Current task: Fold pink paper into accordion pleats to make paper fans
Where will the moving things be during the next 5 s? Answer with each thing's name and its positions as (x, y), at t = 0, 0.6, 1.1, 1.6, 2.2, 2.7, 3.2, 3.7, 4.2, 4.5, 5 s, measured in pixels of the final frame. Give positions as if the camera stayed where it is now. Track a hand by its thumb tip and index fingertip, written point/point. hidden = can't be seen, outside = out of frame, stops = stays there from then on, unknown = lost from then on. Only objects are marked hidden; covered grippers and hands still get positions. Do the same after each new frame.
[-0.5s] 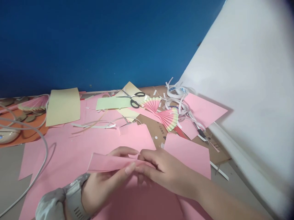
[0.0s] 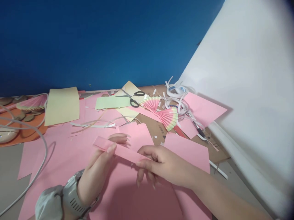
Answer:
pleated pink paper strip: (125, 153) (131, 139) (137, 146) (140, 141) (138, 138) (146, 149) (139, 173) (140, 167) (140, 165) stops
left hand: (115, 144)/(124, 142) (114, 136)/(115, 128) (126, 152)/(122, 145) (121, 139)/(125, 143) (113, 142)/(116, 143) (129, 157)/(128, 170) (145, 173)/(145, 193) (136, 164)/(135, 192) (136, 162)/(129, 188) (136, 163)/(129, 186) (139, 166)/(133, 189)
right hand: (137, 160)/(138, 168) (150, 136)/(156, 145) (158, 128)/(157, 133) (158, 133)/(157, 136) (162, 134)/(160, 133) (170, 129)/(169, 133) (152, 145)/(149, 139) (154, 138)/(148, 139) (157, 135)/(152, 135) (157, 134)/(152, 134) (159, 132)/(154, 131)

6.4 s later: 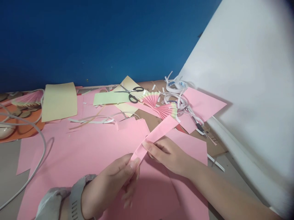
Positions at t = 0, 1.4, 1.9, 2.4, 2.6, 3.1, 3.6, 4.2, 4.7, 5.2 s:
pleated pink paper strip: (152, 139) (147, 134) (155, 128) (152, 129) (154, 131) (151, 133) (150, 132) (149, 129) (148, 136) (142, 146)
left hand: (139, 157)/(135, 182) (139, 161)/(135, 185) (136, 154)/(145, 174) (138, 158)/(147, 174) (133, 154)/(145, 181) (136, 159)/(136, 188) (137, 161)/(135, 188) (138, 157)/(137, 179) (142, 163)/(136, 179) (137, 156)/(138, 180)
right hand: (144, 142)/(156, 156) (138, 153)/(145, 166) (141, 143)/(142, 162) (141, 143)/(148, 161) (139, 146)/(141, 163) (138, 147)/(146, 163) (138, 147)/(146, 162) (137, 151)/(139, 167) (137, 154)/(144, 171) (136, 152)/(144, 168)

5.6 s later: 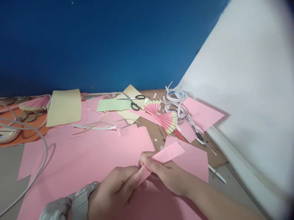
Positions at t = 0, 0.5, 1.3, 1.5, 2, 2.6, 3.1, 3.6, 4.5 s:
pleated pink paper strip: (153, 164) (149, 164) (147, 148) (147, 147) (138, 145) (156, 187) (160, 201) (158, 195) (158, 193)
left hand: (142, 170)/(134, 195) (142, 166)/(143, 188) (129, 155)/(134, 149) (128, 152)/(132, 147) (117, 145)/(121, 153) (134, 163)/(133, 179) (142, 177)/(135, 194) (136, 175)/(140, 183) (136, 173)/(139, 184)
right hand: (143, 155)/(148, 177) (166, 134)/(160, 153) (169, 126)/(162, 136) (170, 125)/(162, 136) (158, 133)/(157, 124) (142, 160)/(152, 180) (137, 173)/(150, 187) (140, 159)/(144, 178) (138, 160)/(147, 178)

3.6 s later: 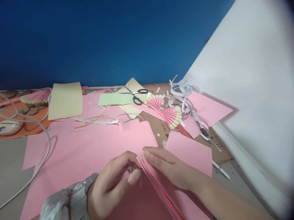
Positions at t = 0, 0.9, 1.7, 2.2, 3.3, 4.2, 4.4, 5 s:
pleated pink paper strip: (161, 188) (161, 186) (153, 191) (154, 186) (155, 189) (155, 186) (154, 184) (152, 183)
left hand: (138, 169)/(142, 176) (138, 166)/(142, 178) (140, 159)/(134, 170) (140, 156)/(135, 169) (141, 160)/(139, 178) (138, 152)/(136, 169) (136, 150)/(135, 166) (131, 147)/(131, 164)
right hand: (143, 153)/(146, 171) (140, 154)/(149, 171) (141, 177)/(153, 171) (140, 163)/(155, 168) (141, 156)/(145, 169) (141, 150)/(156, 162) (141, 154)/(154, 167) (140, 165)/(143, 171)

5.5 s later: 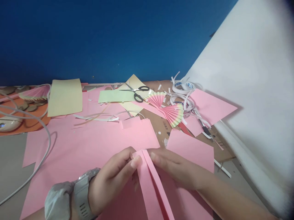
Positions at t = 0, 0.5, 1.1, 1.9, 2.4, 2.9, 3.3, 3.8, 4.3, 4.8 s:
pleated pink paper strip: (154, 187) (152, 191) (156, 191) (155, 188) (157, 190) (157, 191) (154, 189) (156, 189) (159, 193) (154, 183)
left hand: (140, 156)/(138, 174) (143, 161)/(142, 176) (143, 160)/(148, 181) (139, 156)/(142, 175) (140, 156)/(142, 178) (140, 157)/(141, 175) (140, 156)/(139, 172) (142, 158)/(142, 179) (145, 162)/(142, 180) (134, 148)/(132, 167)
right hand: (148, 151)/(149, 178) (139, 162)/(158, 168) (140, 160)/(159, 165) (141, 150)/(158, 159) (141, 152)/(158, 159) (142, 153)/(158, 161) (143, 147)/(156, 160) (144, 146)/(155, 159) (140, 155)/(149, 165) (136, 158)/(156, 164)

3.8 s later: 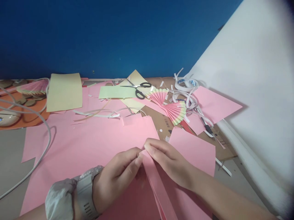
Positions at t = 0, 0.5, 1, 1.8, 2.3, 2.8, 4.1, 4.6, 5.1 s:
pleated pink paper strip: (158, 187) (161, 191) (155, 181) (153, 180) (153, 181) (153, 178) (133, 153) (127, 147) (123, 141)
left hand: (143, 156)/(144, 177) (147, 160)/(143, 178) (135, 146)/(133, 164) (138, 141)/(137, 150) (139, 143)/(138, 152) (137, 142)/(137, 155) (126, 140)/(131, 142) (130, 140)/(131, 139) (132, 141)/(132, 155)
right hand: (145, 143)/(157, 157) (141, 153)/(150, 162) (138, 155)/(158, 161) (140, 148)/(153, 163) (139, 149)/(154, 161) (141, 148)/(157, 159) (140, 155)/(147, 167) (143, 149)/(148, 161) (147, 149)/(139, 141)

